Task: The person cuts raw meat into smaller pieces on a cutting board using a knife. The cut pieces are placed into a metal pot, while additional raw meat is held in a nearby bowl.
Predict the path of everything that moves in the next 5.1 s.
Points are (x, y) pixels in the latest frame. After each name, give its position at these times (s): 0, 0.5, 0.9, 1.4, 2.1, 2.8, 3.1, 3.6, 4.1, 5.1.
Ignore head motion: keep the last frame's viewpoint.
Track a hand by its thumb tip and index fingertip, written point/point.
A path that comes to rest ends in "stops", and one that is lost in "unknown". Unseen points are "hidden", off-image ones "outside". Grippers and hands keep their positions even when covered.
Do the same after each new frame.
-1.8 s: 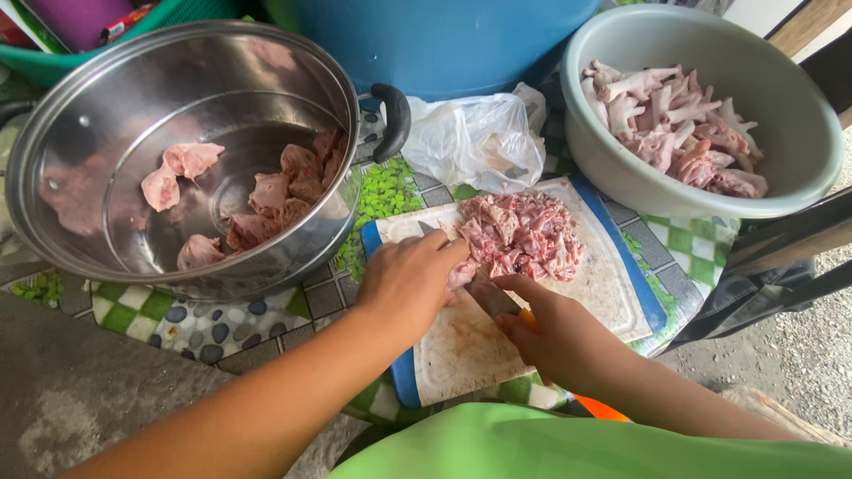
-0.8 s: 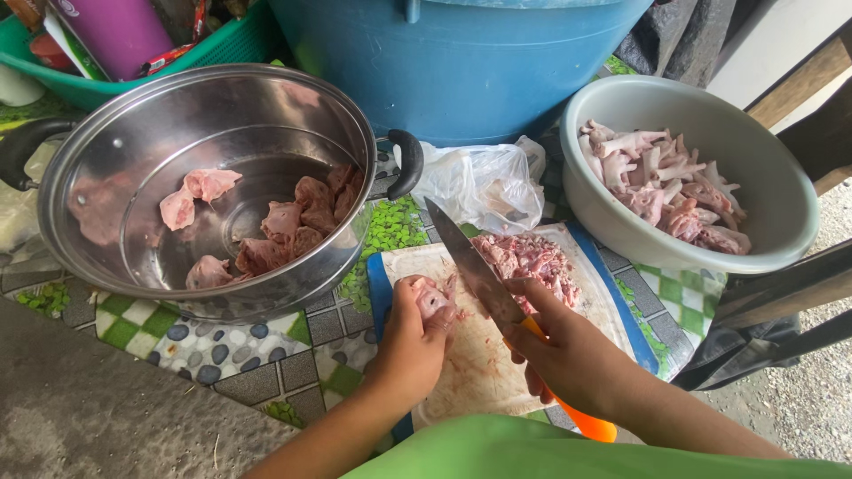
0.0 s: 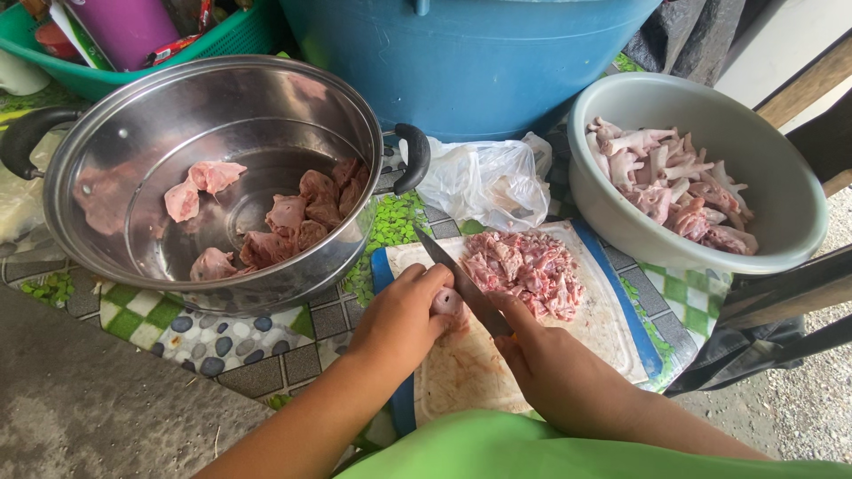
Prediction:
kitchen knife with orange handle: (494, 321) (489, 316) (476, 314) (480, 324) (478, 320) (477, 324) (470, 317) (506, 315) (469, 328) (463, 313)
left hand: (455, 319)/(448, 288) (456, 300)/(447, 285) (457, 313)/(456, 303) (461, 313)/(445, 287) (457, 304)/(438, 284) (453, 312)/(435, 287) (458, 326)/(441, 296) (457, 332)/(451, 295) (439, 305)/(433, 283) (451, 312)/(441, 295)
right hand: (497, 346)/(494, 299) (507, 344)/(478, 269) (486, 335)/(478, 288) (493, 347)/(482, 292) (504, 359)/(483, 293) (503, 353)/(482, 291) (494, 348)/(476, 286) (515, 338)/(504, 293) (494, 369)/(472, 294) (487, 346)/(461, 274)

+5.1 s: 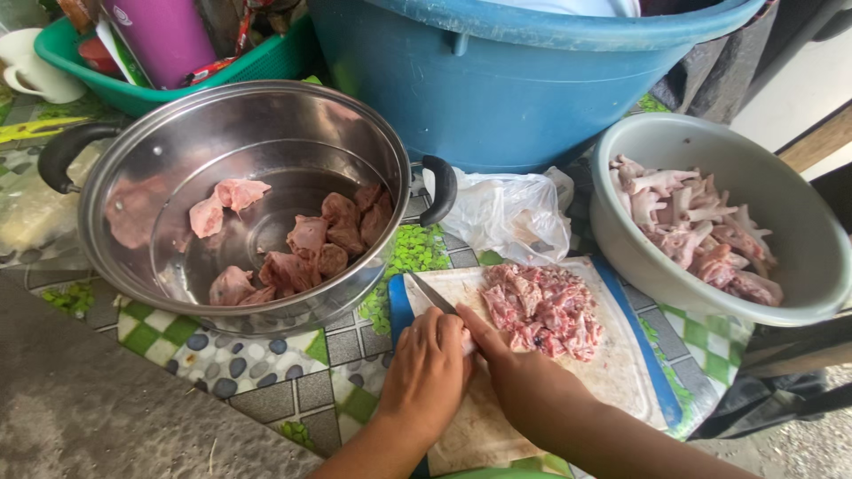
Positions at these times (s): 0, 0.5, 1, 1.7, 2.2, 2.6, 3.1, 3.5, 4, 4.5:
kitchen knife with orange handle: (475, 342) (486, 358) (490, 364) (521, 362) (512, 386) (490, 364) (473, 359) (487, 369) (483, 368) (546, 359)
raw chicken head piece: (466, 341) (464, 345) (464, 347) (460, 339) (459, 345) (459, 331) (447, 338) (448, 335) (457, 350) (461, 360)
left hand: (462, 340)/(453, 323) (468, 364)/(453, 336) (468, 364)/(452, 335) (468, 367)/(457, 318) (466, 369)/(451, 329) (468, 351)/(444, 326) (451, 349)/(435, 331) (452, 354)/(432, 327) (457, 366)/(446, 334) (471, 381)/(460, 346)
right hand: (499, 378)/(474, 302) (519, 405)/(494, 326) (522, 402)/(488, 327) (522, 375)/(511, 323) (517, 397)/(501, 349) (494, 385)/(486, 332) (506, 399)/(474, 326) (527, 420)/(486, 338) (504, 399)/(474, 323) (562, 399)/(548, 336)

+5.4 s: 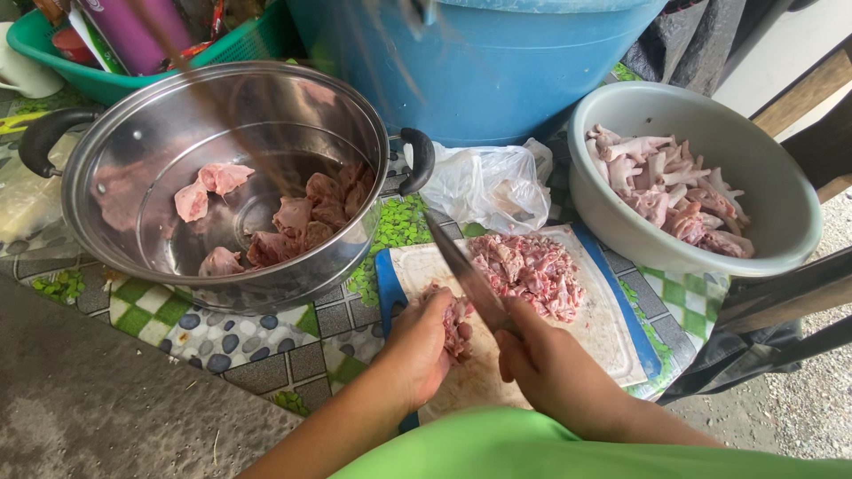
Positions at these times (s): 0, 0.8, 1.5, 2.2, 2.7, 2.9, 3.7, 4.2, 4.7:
kitchen knife with orange handle: (501, 319) (509, 313) (520, 309) (503, 327) (513, 330) (490, 347) (486, 340) (506, 350) (509, 367)
raw chicken head piece: (455, 326) (460, 310) (452, 294) (465, 312) (467, 337) (463, 345) (467, 347) (461, 339) (457, 340)
left hand: (444, 291)/(457, 297) (454, 296)/(468, 305) (468, 301)/(460, 279) (459, 332)/(461, 299) (438, 343)/(471, 313) (478, 368)/(462, 318) (461, 365)/(459, 331) (459, 358)/(447, 321) (459, 359)/(442, 324)
right hand: (496, 339)/(495, 328) (513, 334)/(521, 329) (517, 328)/(518, 330) (505, 341)/(508, 355) (517, 344)/(518, 332) (503, 370)/(509, 358) (518, 374)/(509, 344) (519, 375)/(531, 364) (537, 405)/(530, 372)

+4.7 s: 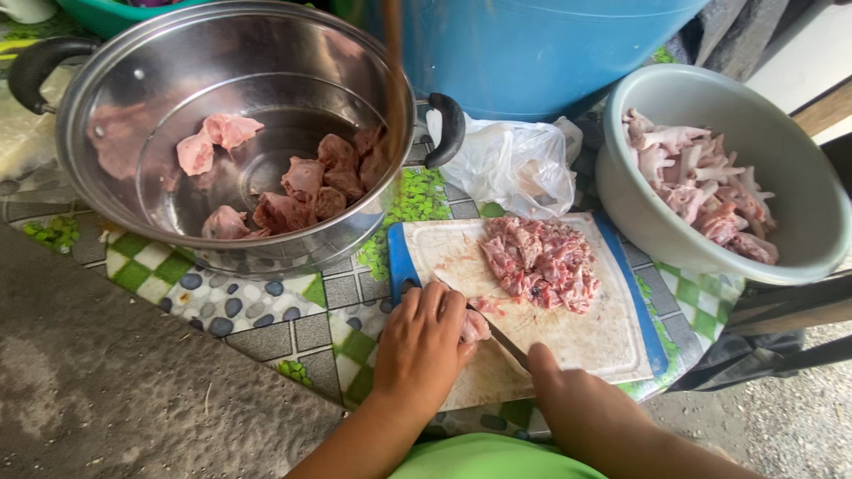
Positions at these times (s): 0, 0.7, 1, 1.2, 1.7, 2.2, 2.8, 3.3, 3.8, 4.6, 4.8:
kitchen knife with orange handle: (519, 357) (561, 327) (531, 305) (514, 305) (528, 300) (529, 304) (532, 290) (548, 285) (518, 293) stops
raw chicken head piece: (471, 326) (456, 300) (479, 300) (486, 310) (490, 306) (495, 310) (474, 301) (461, 310) (473, 307) (471, 309) (481, 306)
left hand: (471, 346)/(458, 309) (473, 302)/(456, 289) (469, 275)/(462, 278) (487, 290)/(479, 288) (509, 317)/(489, 295) (514, 336)/(499, 300) (455, 279)/(485, 294) (450, 295)/(471, 304) (485, 338)/(487, 296) (467, 295)/(483, 295) (481, 314)/(497, 283)
right hand: (546, 398)/(540, 364) (564, 352)/(579, 346) (533, 328)/(540, 320) (522, 328)/(531, 327) (523, 319)/(528, 328) (527, 320)/(533, 334) (524, 295)/(528, 313) (537, 284)/(548, 306) (517, 311)/(528, 302) (519, 318)/(527, 300) (520, 318)/(530, 301)

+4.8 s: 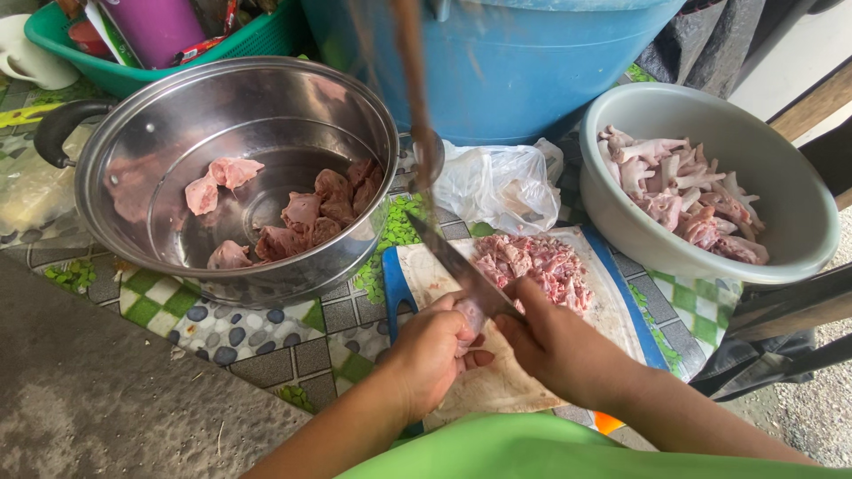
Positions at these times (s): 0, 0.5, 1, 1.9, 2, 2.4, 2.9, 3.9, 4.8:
kitchen knife with orange handle: (497, 303) (510, 295) (515, 296) (502, 298) (491, 308) (501, 293) (490, 299) (467, 308) (466, 309)
left hand: (466, 328)/(480, 297) (465, 332)/(485, 304) (443, 309)/(458, 316) (441, 304)/(460, 315) (447, 302)/(467, 315) (444, 292)/(475, 314) (440, 277)/(456, 300) (439, 288)/(457, 304) (446, 297)/(462, 302)
right hand: (501, 328)/(510, 311) (509, 313)/(517, 290) (512, 311)/(523, 285) (504, 321)/(513, 290) (497, 332)/(486, 281) (505, 315)/(501, 300) (482, 311)/(486, 316) (483, 331)/(492, 323) (474, 335)/(482, 330)

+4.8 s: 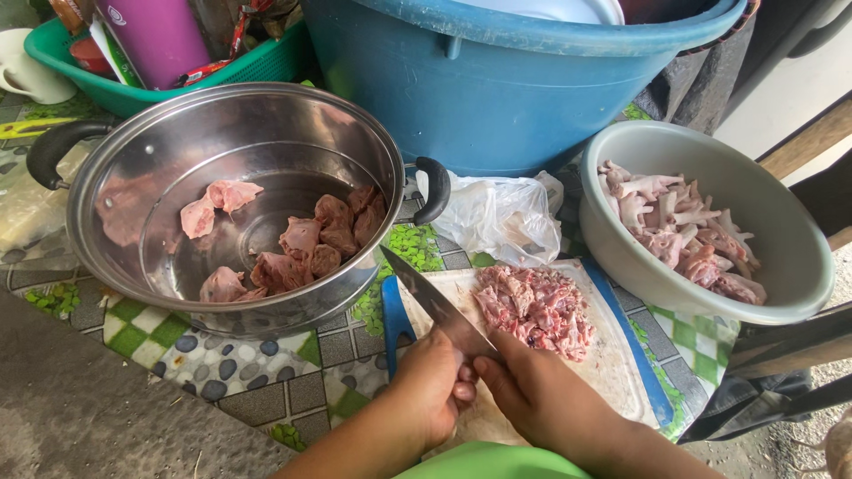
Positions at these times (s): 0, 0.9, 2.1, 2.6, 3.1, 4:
kitchen knife with orange handle: (473, 343) (484, 337) (512, 329) (481, 351) (501, 333) (522, 334)
raw chicken head piece: hidden (461, 353) (473, 351) (471, 335) (469, 346) (466, 337)
left hand: (450, 327)/(466, 332) (458, 315)/(474, 338) (458, 329)/(473, 343) (469, 333)/(470, 343) (456, 325)/(472, 340) (456, 323)/(472, 326)
right hand: (481, 371)/(488, 365) (500, 370)/(505, 359) (513, 350)/(525, 349) (492, 380)/(504, 370) (508, 361)/(515, 356) (516, 351)/(533, 370)

